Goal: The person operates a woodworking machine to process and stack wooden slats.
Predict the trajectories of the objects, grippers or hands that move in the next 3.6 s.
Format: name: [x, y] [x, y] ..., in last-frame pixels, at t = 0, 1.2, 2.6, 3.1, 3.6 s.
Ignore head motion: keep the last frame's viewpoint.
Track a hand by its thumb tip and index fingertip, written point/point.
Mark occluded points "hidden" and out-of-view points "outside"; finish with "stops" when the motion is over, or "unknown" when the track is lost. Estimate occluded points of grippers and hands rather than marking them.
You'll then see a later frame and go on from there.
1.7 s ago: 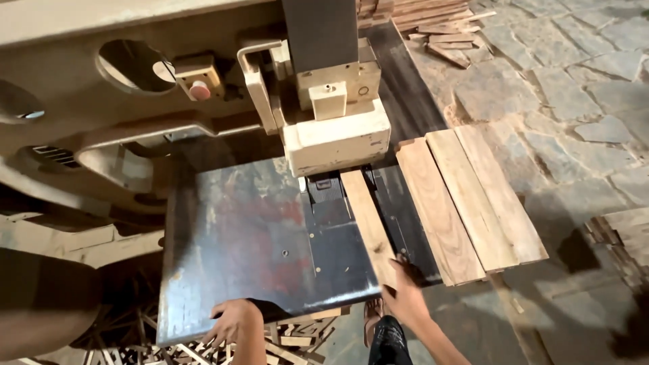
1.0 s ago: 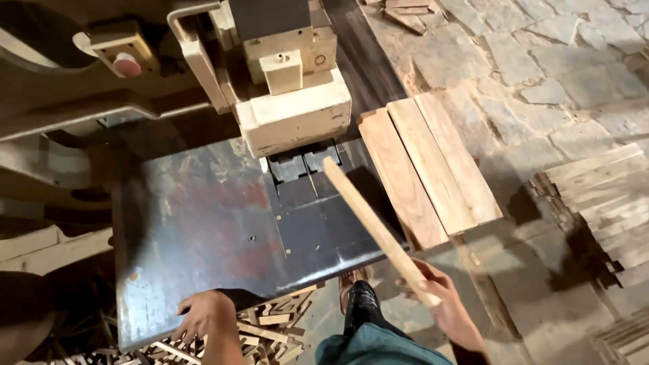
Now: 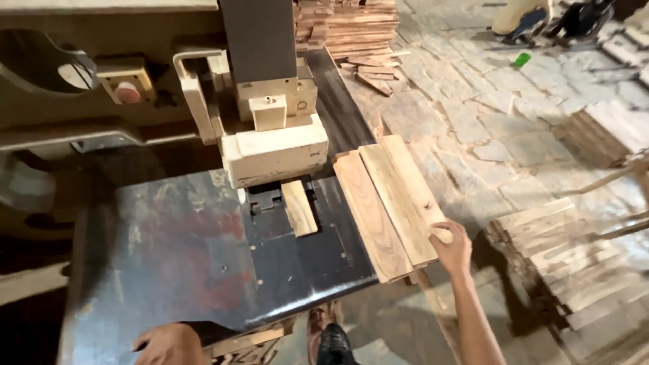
yellowish wooden slat with grey streaks: [299, 208] [301, 240] [393, 187] [394, 192] [402, 192]
right hand: [443, 226]/[452, 220] [333, 302]/[334, 279] [395, 243]/[405, 226] [384, 253]/[399, 230] [362, 272]/[377, 236]

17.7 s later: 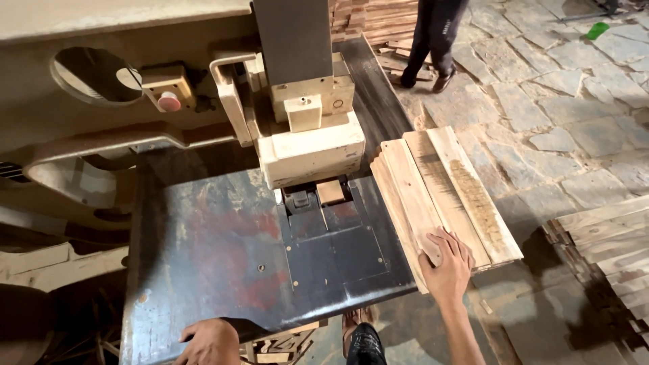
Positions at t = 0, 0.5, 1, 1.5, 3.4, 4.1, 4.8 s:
pale wooden slat with small knots: [413, 201] [418, 214] stops
light tan wooden slat: [331, 193] [331, 193] [331, 193] [330, 255] [468, 187] [461, 189] [461, 189]
right hand: [425, 250]/[433, 234] [423, 251]/[431, 234] [422, 252]/[429, 236] [343, 307]/[358, 269] [474, 219]/[492, 198] [472, 218]/[489, 200] [474, 220]/[490, 205]

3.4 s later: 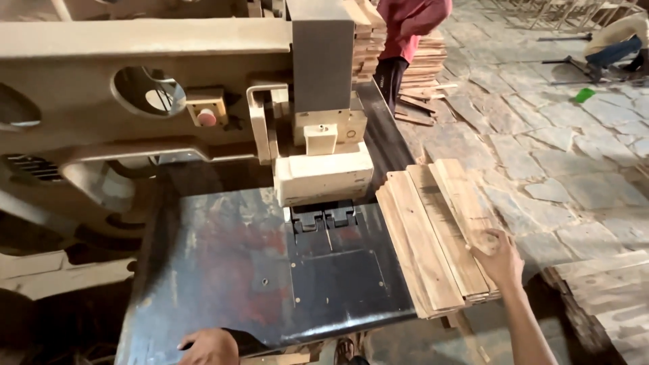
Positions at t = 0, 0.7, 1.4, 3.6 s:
left hand: [184, 339]/outside [179, 346]/outside stops
right hand: [472, 249]/[488, 231] [470, 248]/[486, 232] [472, 250]/[487, 237] [485, 243]/[495, 237]

